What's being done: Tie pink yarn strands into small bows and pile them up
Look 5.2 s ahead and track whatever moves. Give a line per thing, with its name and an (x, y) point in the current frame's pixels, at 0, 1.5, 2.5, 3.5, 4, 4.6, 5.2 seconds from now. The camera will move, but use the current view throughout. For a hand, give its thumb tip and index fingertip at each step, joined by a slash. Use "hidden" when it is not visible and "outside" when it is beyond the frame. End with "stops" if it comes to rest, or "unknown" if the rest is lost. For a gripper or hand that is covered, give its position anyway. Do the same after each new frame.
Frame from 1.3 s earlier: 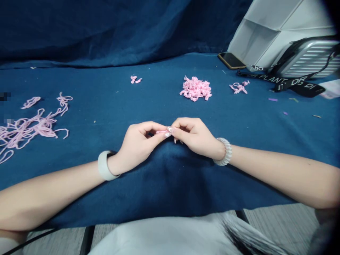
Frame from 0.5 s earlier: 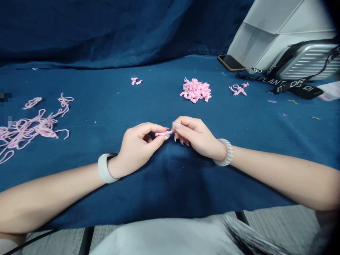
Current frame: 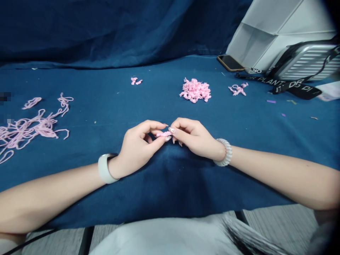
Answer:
small pink yarn bow: (165, 134) (168, 139) (166, 134) (166, 135) (167, 135) (169, 128) (169, 128)
left hand: (168, 138)/(166, 128) (164, 131)/(166, 144) (169, 141)/(168, 131) (165, 134)/(169, 130) (168, 136)/(170, 133) (168, 133)/(167, 135) (168, 135)/(166, 137)
right hand: (169, 130)/(173, 138) (177, 139)/(173, 141) (172, 132)/(174, 139) (171, 134)/(171, 140) (170, 134)/(171, 140) (174, 120)/(174, 133) (172, 120)/(177, 134)

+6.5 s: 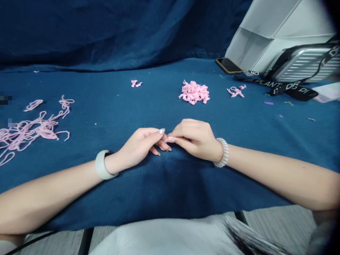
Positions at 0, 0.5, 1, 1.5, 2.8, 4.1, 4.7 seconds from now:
left hand: (166, 130)/(169, 142) (169, 140)/(168, 144) (167, 137)/(166, 140) (166, 135)/(167, 138) (173, 137)/(169, 134) (171, 139)/(168, 130) (174, 140)/(168, 136)
right hand: (171, 139)/(169, 142) (173, 141)/(171, 143) (174, 137)/(170, 127) (173, 133)/(171, 127) (170, 133)/(168, 125) (170, 128)/(174, 138) (169, 128)/(176, 140)

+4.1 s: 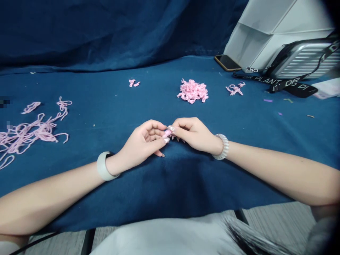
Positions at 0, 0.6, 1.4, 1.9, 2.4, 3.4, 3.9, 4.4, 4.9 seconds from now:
left hand: (170, 139)/(167, 130) (173, 140)/(167, 136) (166, 135)/(165, 139) (168, 137)/(166, 143) (168, 136)/(166, 142) (168, 133)/(167, 128) (167, 133)/(168, 133) (168, 131)/(168, 131) (164, 125)/(166, 128)
right hand: (169, 128)/(173, 138) (168, 129)/(175, 139) (167, 126)/(172, 138) (164, 136)/(169, 139) (164, 133)/(172, 141) (168, 123)/(173, 136) (167, 127)/(173, 139) stops

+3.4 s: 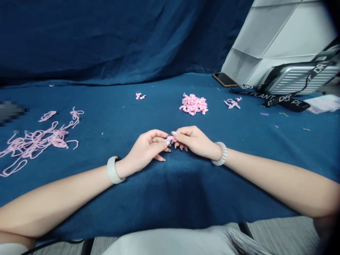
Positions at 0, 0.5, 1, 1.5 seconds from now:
left hand: (171, 142)/(170, 138) (170, 142)/(171, 143) (171, 141)/(171, 141) (168, 135)/(169, 138)

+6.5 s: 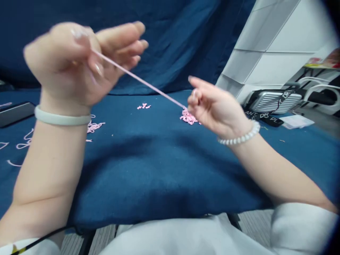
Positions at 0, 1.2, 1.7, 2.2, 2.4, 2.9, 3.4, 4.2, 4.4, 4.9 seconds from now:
pink yarn strand: (141, 81) (179, 136) (182, 144) (183, 145) (183, 145) (183, 145) (183, 144) (183, 147) (182, 147) (180, 147)
right hand: (196, 90)/(194, 78) (202, 129)/(205, 122) (192, 138)/(193, 126) (194, 137)/(195, 130) (193, 139)/(194, 130) (190, 141)/(188, 135) (186, 138)/(186, 135) (185, 141)/(182, 140) (184, 143)/(184, 146) (180, 142)/(184, 151)

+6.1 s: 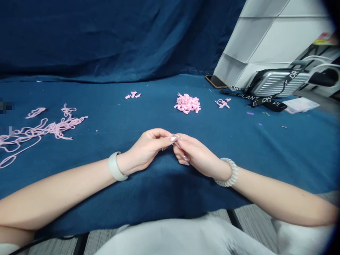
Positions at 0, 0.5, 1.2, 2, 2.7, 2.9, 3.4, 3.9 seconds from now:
pink yarn strand: (174, 143) (172, 147) (169, 145) (170, 155) (171, 158) (172, 159) (172, 160) (170, 163)
left hand: (176, 139)/(173, 141) (175, 141)/(173, 140) (165, 124)/(159, 129) (172, 132)/(165, 137) (178, 141)/(171, 146) (180, 144)/(174, 149) (183, 152)/(175, 155) (185, 158)/(175, 160)
right hand: (174, 136)/(174, 146) (173, 144)/(175, 159) (173, 154)/(178, 164) (179, 149)/(180, 155) (182, 148)/(184, 153) (182, 149)/(185, 153) (179, 150)/(181, 152) (177, 150)/(178, 153)

